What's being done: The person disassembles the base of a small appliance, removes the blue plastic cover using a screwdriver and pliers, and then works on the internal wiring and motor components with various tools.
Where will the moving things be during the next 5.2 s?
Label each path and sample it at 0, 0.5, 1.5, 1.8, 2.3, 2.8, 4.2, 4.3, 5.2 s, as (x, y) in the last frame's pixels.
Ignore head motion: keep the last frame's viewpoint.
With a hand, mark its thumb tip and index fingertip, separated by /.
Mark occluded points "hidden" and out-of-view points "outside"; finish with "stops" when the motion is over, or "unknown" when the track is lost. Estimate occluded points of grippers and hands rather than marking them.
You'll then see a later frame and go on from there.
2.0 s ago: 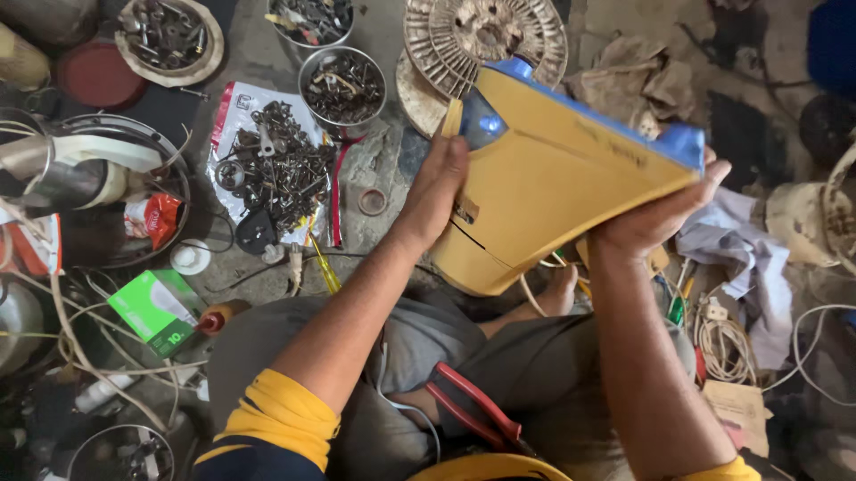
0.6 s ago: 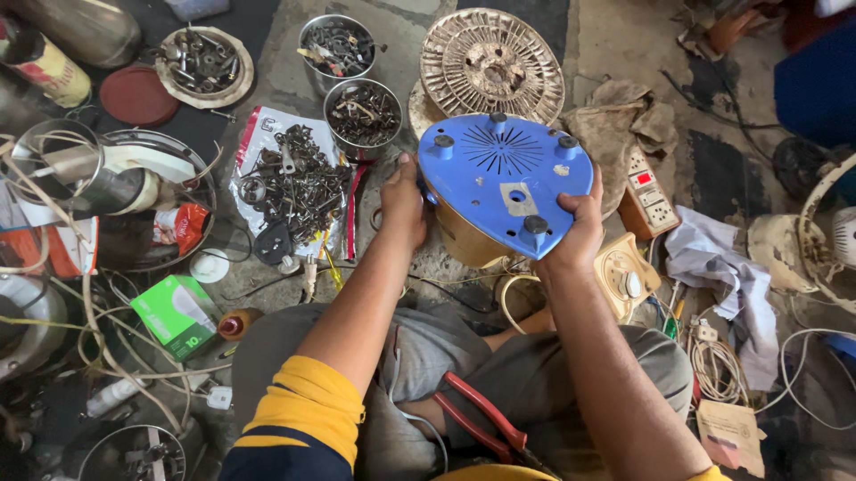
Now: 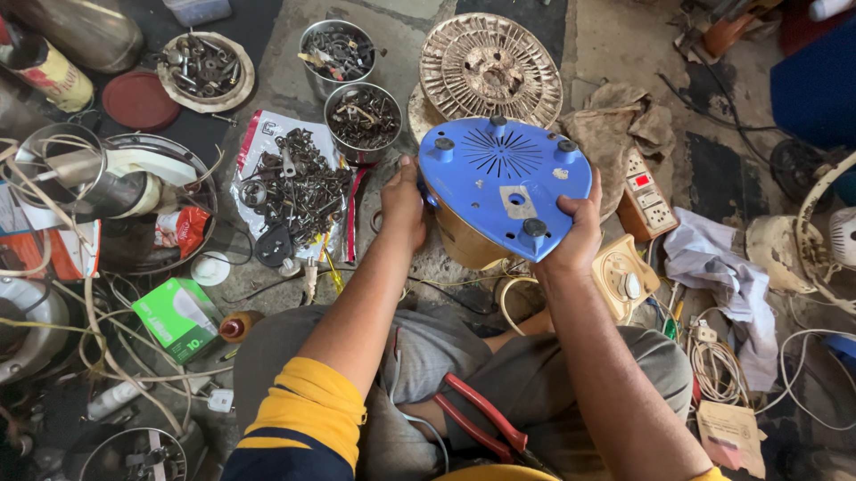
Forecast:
yellow appliance body with motor: (475, 237) (475, 239) (457, 259) hidden hidden hidden hidden hidden (483, 285)
blue plastic base cover: (508, 180) (510, 183) (510, 219) (483, 231) (461, 233) (462, 237) (457, 229) (464, 229) (465, 219)
white power plug with cord: (631, 283) (631, 283) (631, 283) (631, 283) (633, 290) (632, 291) (648, 308) (646, 307) (600, 344)
left hand: (405, 161)/(427, 164) (410, 160)/(422, 175) (432, 157)/(428, 173) (417, 157)/(421, 170) (403, 155)/(411, 164) (406, 155)/(400, 177) (382, 142)/(389, 155) (394, 154)/(398, 150) (420, 229)/(401, 174)
right hand: (567, 203)/(588, 159) (572, 201)/(594, 159) (546, 277)/(590, 238) (514, 294)/(560, 254) (629, 287)/(652, 270) (619, 304)/(639, 284) (640, 313)/(656, 325) (641, 312)/(658, 316) (585, 347)/(582, 322)

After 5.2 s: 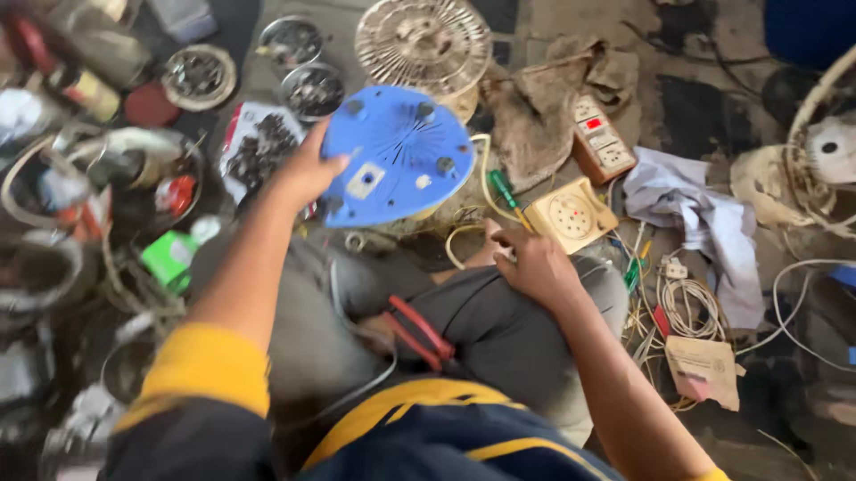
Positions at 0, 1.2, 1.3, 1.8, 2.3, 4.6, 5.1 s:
blue plastic base cover: (395, 154) (405, 131) (398, 134) (390, 136) (375, 134) stops
yellow screwdriver with green handle: (512, 204) (512, 204) (512, 204) (512, 204) (483, 170) hidden hidden
left hand: (348, 160)/(333, 115) (350, 131)/(331, 94) (344, 132)/(325, 94) (335, 133)/(315, 94) (417, 167)/(409, 125) (461, 159)/(456, 143) (457, 156)/(453, 142)
right hand: (498, 257)/(498, 236) (452, 246)/(458, 241) (488, 202)/(495, 200) (476, 206)/(488, 187) (490, 188)/(499, 176) unknown

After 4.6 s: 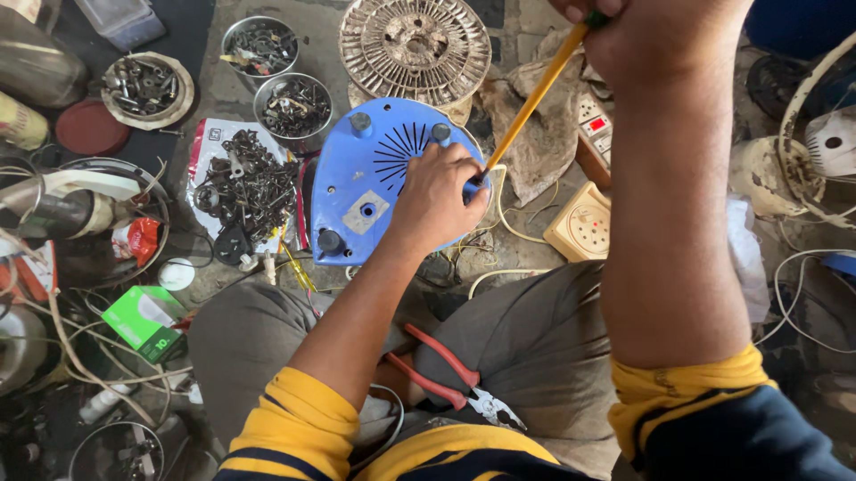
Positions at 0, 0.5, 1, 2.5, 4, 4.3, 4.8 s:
yellow screwdriver with green handle: hidden hidden (527, 89) (582, 71) (581, 63) (570, 56) (554, 62)

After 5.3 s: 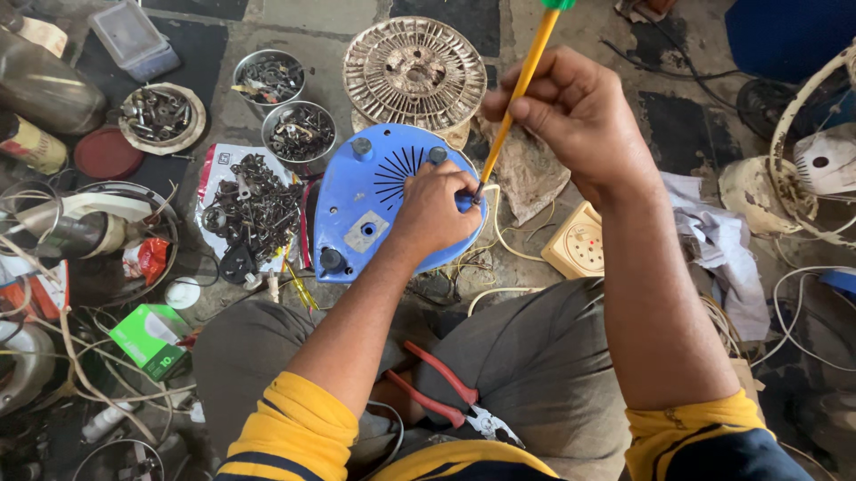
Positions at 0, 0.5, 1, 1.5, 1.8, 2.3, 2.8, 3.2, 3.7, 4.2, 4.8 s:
yellow screwdriver with green handle: (523, 84) (530, 83) (528, 83) (571, 70) (632, 49) (607, 79) (628, 148) (533, 77) (367, 102) (377, 113) (380, 89)
left hand: (476, 210)/(474, 199) (482, 207)/(476, 201) (483, 209)/(475, 201) (477, 201)/(477, 200) (474, 193)/(471, 189) (482, 189)/(475, 183) (332, 254)/(329, 252) (322, 233)/(325, 228) (349, 197)/(351, 185) stops
right hand: (512, 107)/(511, 82) (502, 103)/(507, 84) (509, 104)/(511, 76) (569, 59)/(585, 38) (630, 33)/(655, 12) (650, 50)/(679, 33) (702, 59)/(684, 85) outside/(628, 4) outside outside/(450, 16) outside

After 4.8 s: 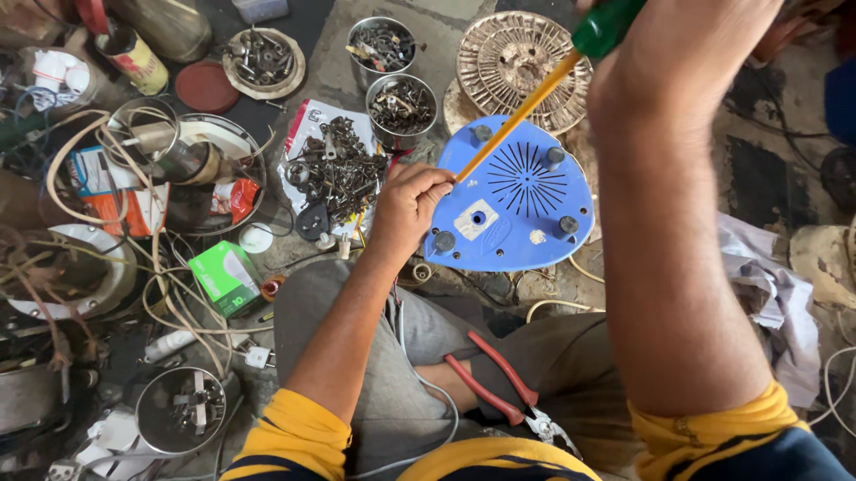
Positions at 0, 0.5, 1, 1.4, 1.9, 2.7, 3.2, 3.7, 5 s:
yellow screwdriver with green handle: (542, 94) (500, 76) (511, 89) (500, 87) (504, 80) (514, 77) (525, 81) (532, 89) (569, 232)
left hand: (449, 185)/(450, 177) (463, 179)/(464, 163) (433, 193)/(444, 177) (433, 189)/(443, 179) (439, 190)/(442, 179) (456, 193)/(444, 186) (439, 191)/(447, 184) (447, 196)/(445, 182) (387, 235)/(372, 233)
right hand: outside (475, 68)/(480, 51) (471, 120)/(477, 98) (469, 125)/(475, 101) (475, 129)/(475, 100) (487, 120)/(487, 97) (499, 122)/(495, 96) (498, 129)/(496, 100) (574, 258)/(573, 248)

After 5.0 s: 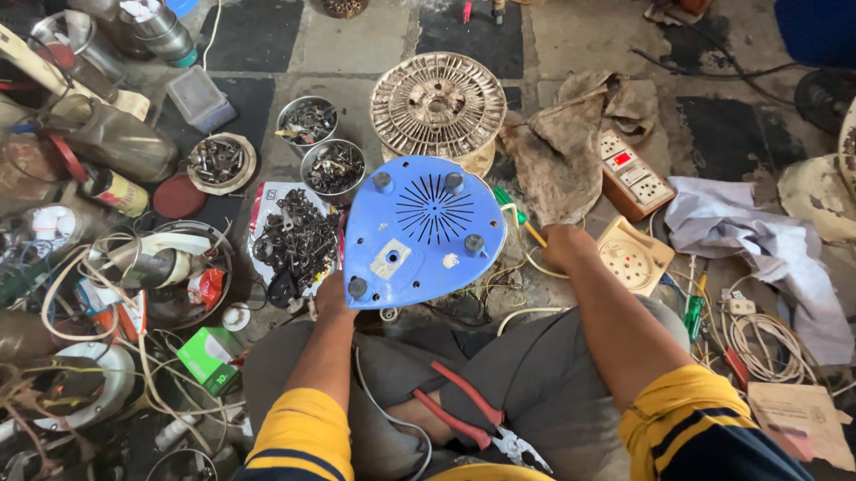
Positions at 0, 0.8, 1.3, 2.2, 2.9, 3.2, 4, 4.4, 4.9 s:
yellow appliance body with motor: hidden hidden (424, 239) (424, 239) (424, 239) (424, 239) (424, 239) (424, 239) (422, 221)
blue plastic base cover: (423, 230) (419, 227) (407, 183) (294, 221) (296, 237) (314, 211) (330, 152) (310, 156) (310, 156)
yellow screwdriver with green handle: (530, 228) (531, 248) (533, 268) stops
red-handled pliers: (476, 416) (476, 416) (476, 416) (476, 416) (476, 416) (476, 416) (472, 365) (506, 164) (454, 138)
left hand: (365, 282)/(353, 284) (376, 283)/(341, 256) (336, 222)/(324, 214) (248, 279)/(250, 274) (271, 284)/(263, 283) (287, 258)/(279, 255) (318, 200)/(283, 189) (417, 209)/(425, 194) (386, 250)/(353, 212)
right hand: (543, 251)/(541, 242) (462, 250)/(461, 223) (460, 195)/(468, 176) (519, 216)/(520, 206) (450, 218)/(449, 210) (480, 312)/(483, 299) (473, 390)/(461, 343) (532, 133)/(517, 126) (459, 109)/(488, 54)

